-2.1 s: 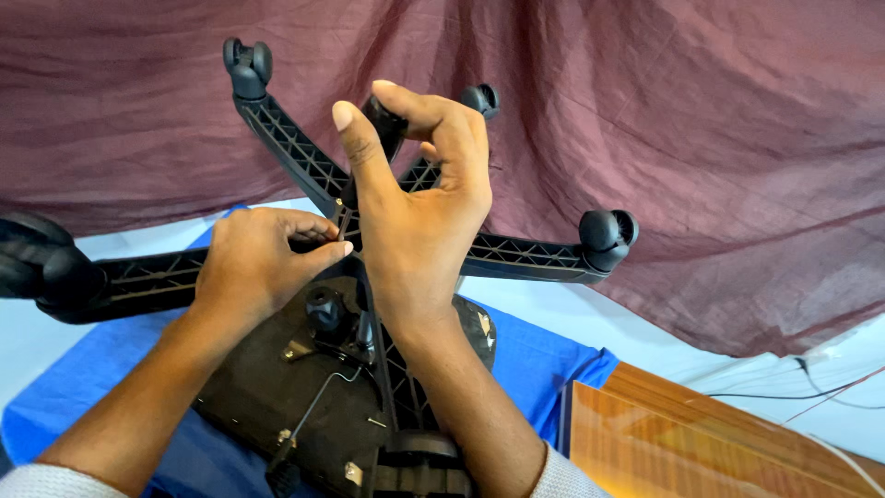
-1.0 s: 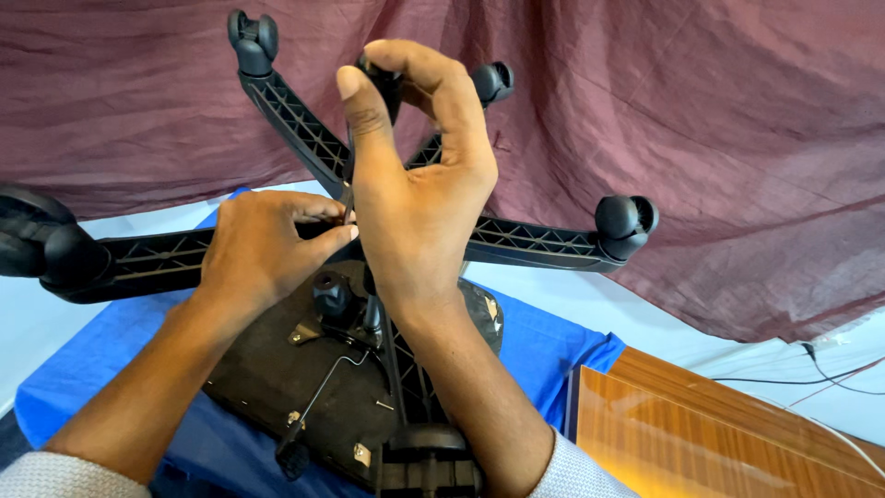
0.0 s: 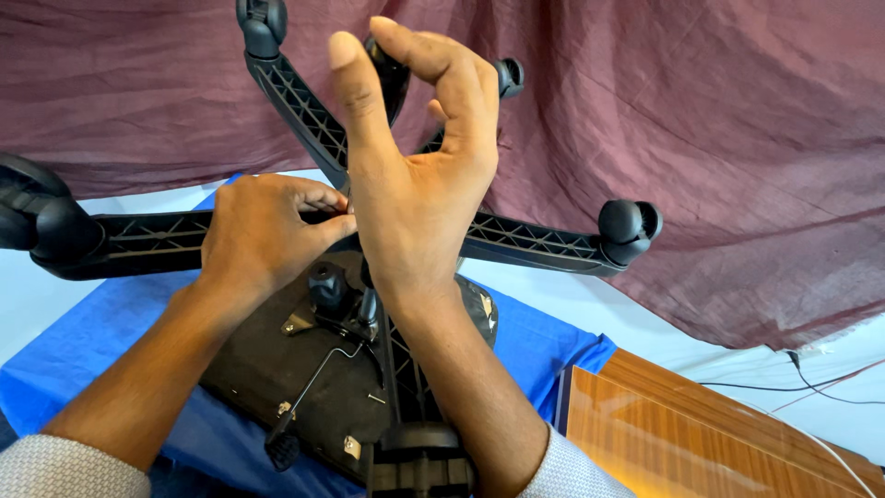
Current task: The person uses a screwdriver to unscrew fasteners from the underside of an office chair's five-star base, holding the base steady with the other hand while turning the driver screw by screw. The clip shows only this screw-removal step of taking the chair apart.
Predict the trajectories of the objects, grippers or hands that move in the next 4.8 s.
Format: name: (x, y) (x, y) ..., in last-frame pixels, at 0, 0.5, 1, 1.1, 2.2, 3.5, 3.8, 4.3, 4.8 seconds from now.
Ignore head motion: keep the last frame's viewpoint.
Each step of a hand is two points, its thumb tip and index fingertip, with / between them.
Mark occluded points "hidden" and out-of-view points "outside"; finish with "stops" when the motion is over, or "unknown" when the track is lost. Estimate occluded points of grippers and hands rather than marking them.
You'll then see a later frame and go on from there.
black-handled screwdriver: (389, 89) (405, 80) (410, 92) (413, 89) (409, 89) (409, 90) (422, 80) stops
right hand: (343, 67)/(373, 54) (380, 63)/(400, 53) (367, 75)/(398, 64) (372, 67)/(399, 52) (372, 63)/(392, 57) (365, 74)/(402, 45) (398, 54)/(406, 32) (400, 36)/(412, 27) (402, 35)/(408, 34)

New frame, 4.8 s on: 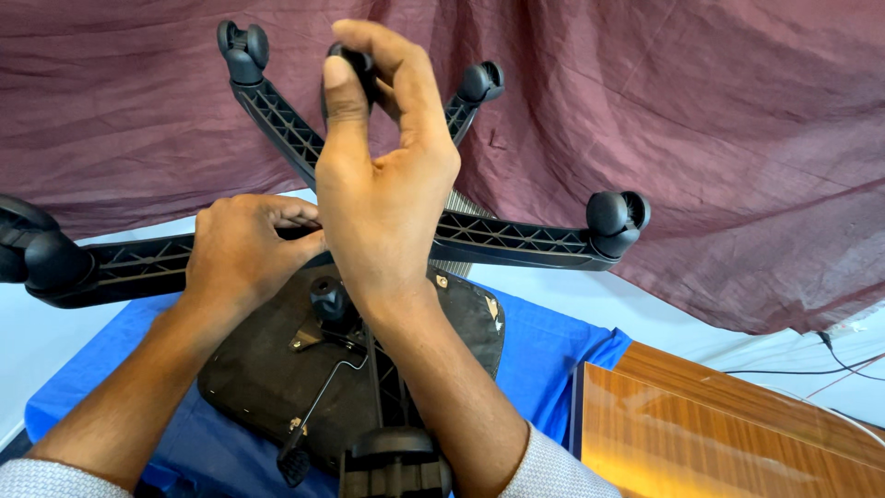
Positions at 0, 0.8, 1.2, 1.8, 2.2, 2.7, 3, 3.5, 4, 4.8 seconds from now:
black-handled screwdriver: (354, 89) (343, 90) (347, 90) (343, 84) (338, 82) (347, 83) (350, 96) (339, 95) (346, 90) (341, 104)
right hand: (317, 47)/(329, 45) (292, 63)/(317, 46) (309, 69)/(327, 58) (316, 49)/(335, 43) (309, 71)/(322, 52) (308, 70)/(325, 61) (309, 81)/(331, 75) (291, 82)/(317, 74) (306, 77)/(323, 77) (294, 87)/(327, 90)

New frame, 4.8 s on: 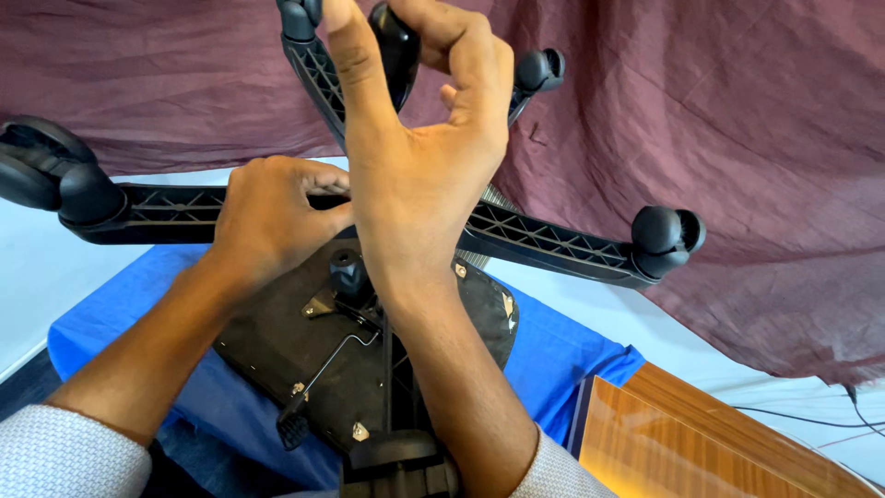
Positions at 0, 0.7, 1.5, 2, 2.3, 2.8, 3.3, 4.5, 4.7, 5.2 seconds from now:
black-handled screwdriver: (396, 66) (385, 65) (390, 50) (395, 50) (400, 58) (391, 60) (379, 62) (377, 66) (387, 26) (373, 36)
right hand: (348, 40)/(383, 50) outside/(392, 16) (362, 13)/(377, 32) outside/(384, 32) (359, 20)/(380, 42) (344, 24)/(373, 43) (327, 26)/(363, 50) (381, 8)/(404, 28) (365, 9)/(393, 17) (348, 2)/(379, 6)

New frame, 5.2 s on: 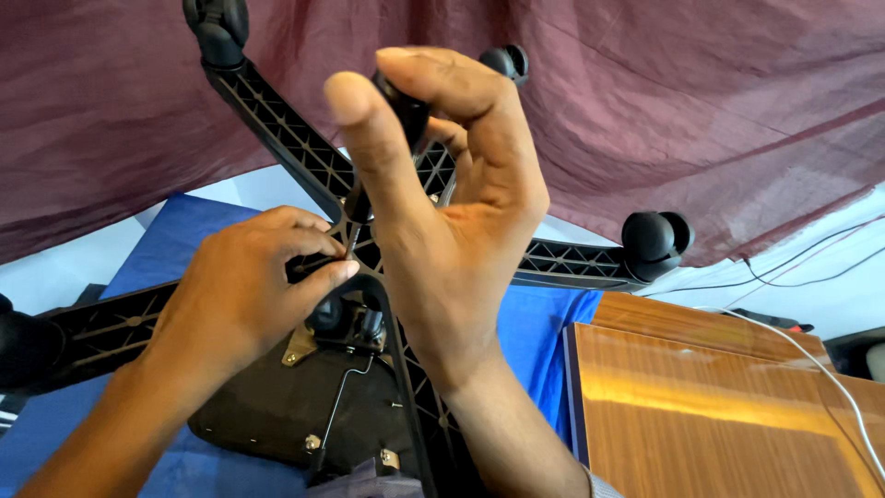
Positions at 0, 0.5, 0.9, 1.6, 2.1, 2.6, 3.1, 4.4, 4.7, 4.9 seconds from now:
black-handled screwdriver: (393, 136) (410, 144) (376, 150) (401, 137) (407, 141) (411, 133) (390, 134) (331, 156) (349, 155) (340, 158)
right hand: (359, 104)/(388, 93) (374, 100)/(408, 93) (375, 101)/(392, 81) (354, 113)/(391, 106) (367, 126)/(393, 116) (385, 133)/(403, 116) (352, 137)/(382, 120) (317, 105)/(344, 93) (314, 87)/(347, 93) (343, 85)/(358, 96)

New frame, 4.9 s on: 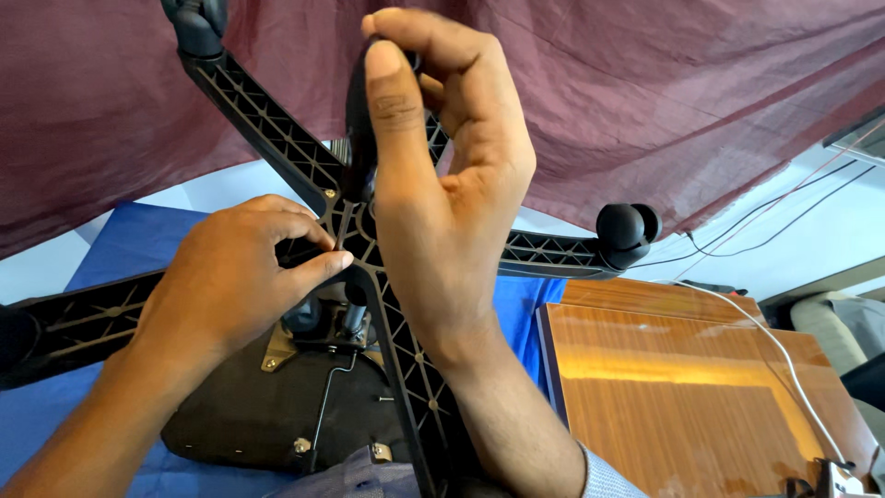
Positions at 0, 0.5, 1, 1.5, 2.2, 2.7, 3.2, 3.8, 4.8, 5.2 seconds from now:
left hand: (354, 264)/(329, 249) (344, 260)/(328, 250) (345, 261)/(325, 249) (355, 263)/(325, 254) (347, 272)/(325, 268) (346, 268)/(316, 267) (354, 260)/(319, 261) (352, 265)/(319, 255) (352, 263)/(330, 254) (341, 266)/(312, 270)
right hand: (370, 57)/(381, 70) (365, 96)/(362, 73) (356, 72)/(376, 70) (353, 81)/(367, 69) (361, 57)/(373, 65) (364, 45)/(372, 59) (381, 59)/(386, 88) (341, 97)/(358, 104) (357, 108)/(383, 91) (372, 76)/(393, 82)

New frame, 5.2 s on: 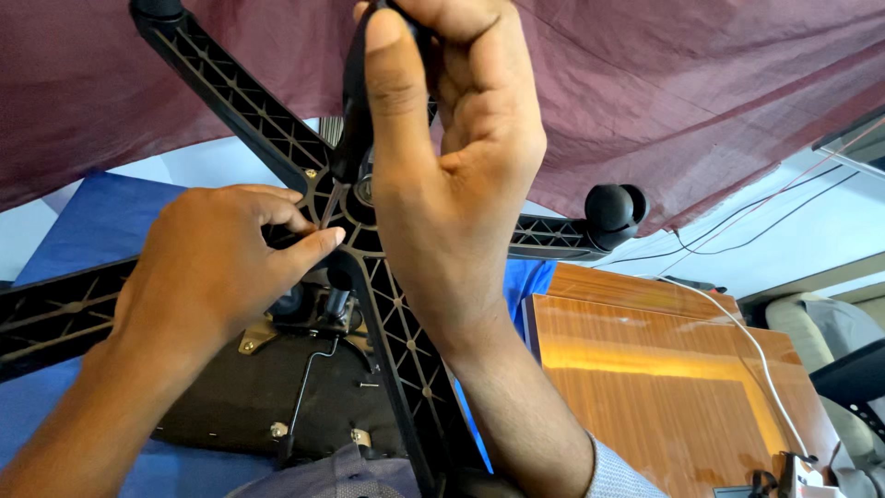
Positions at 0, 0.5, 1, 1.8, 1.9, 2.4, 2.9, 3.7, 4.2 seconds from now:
black-handled screwdriver: (359, 111) (361, 107) (349, 105) (398, 81) (405, 77) (371, 104) (370, 100) (351, 100) (358, 91)
small brass screw: (319, 230) (316, 239) (329, 234) (339, 233) (344, 232) (340, 225) (331, 218) (322, 221) (320, 217)
left hand: (325, 251)/(294, 254) (328, 245)/(298, 235) (321, 246)/(293, 235) (322, 247)/(294, 244) (329, 238)/(303, 234) (327, 241)/(316, 221) (325, 239)/(315, 220) (325, 242)/(308, 225) (324, 240)/(316, 225)
right hand: (362, 37)/(386, 47) (354, 36)/(381, 33) (336, 65)/(367, 54) (359, 38)/(385, 34) (366, 38)/(387, 24) (371, 32)/(380, 10) (402, 55)/(399, 19) (358, 61)/(368, 27) (328, 41)/(352, 9)

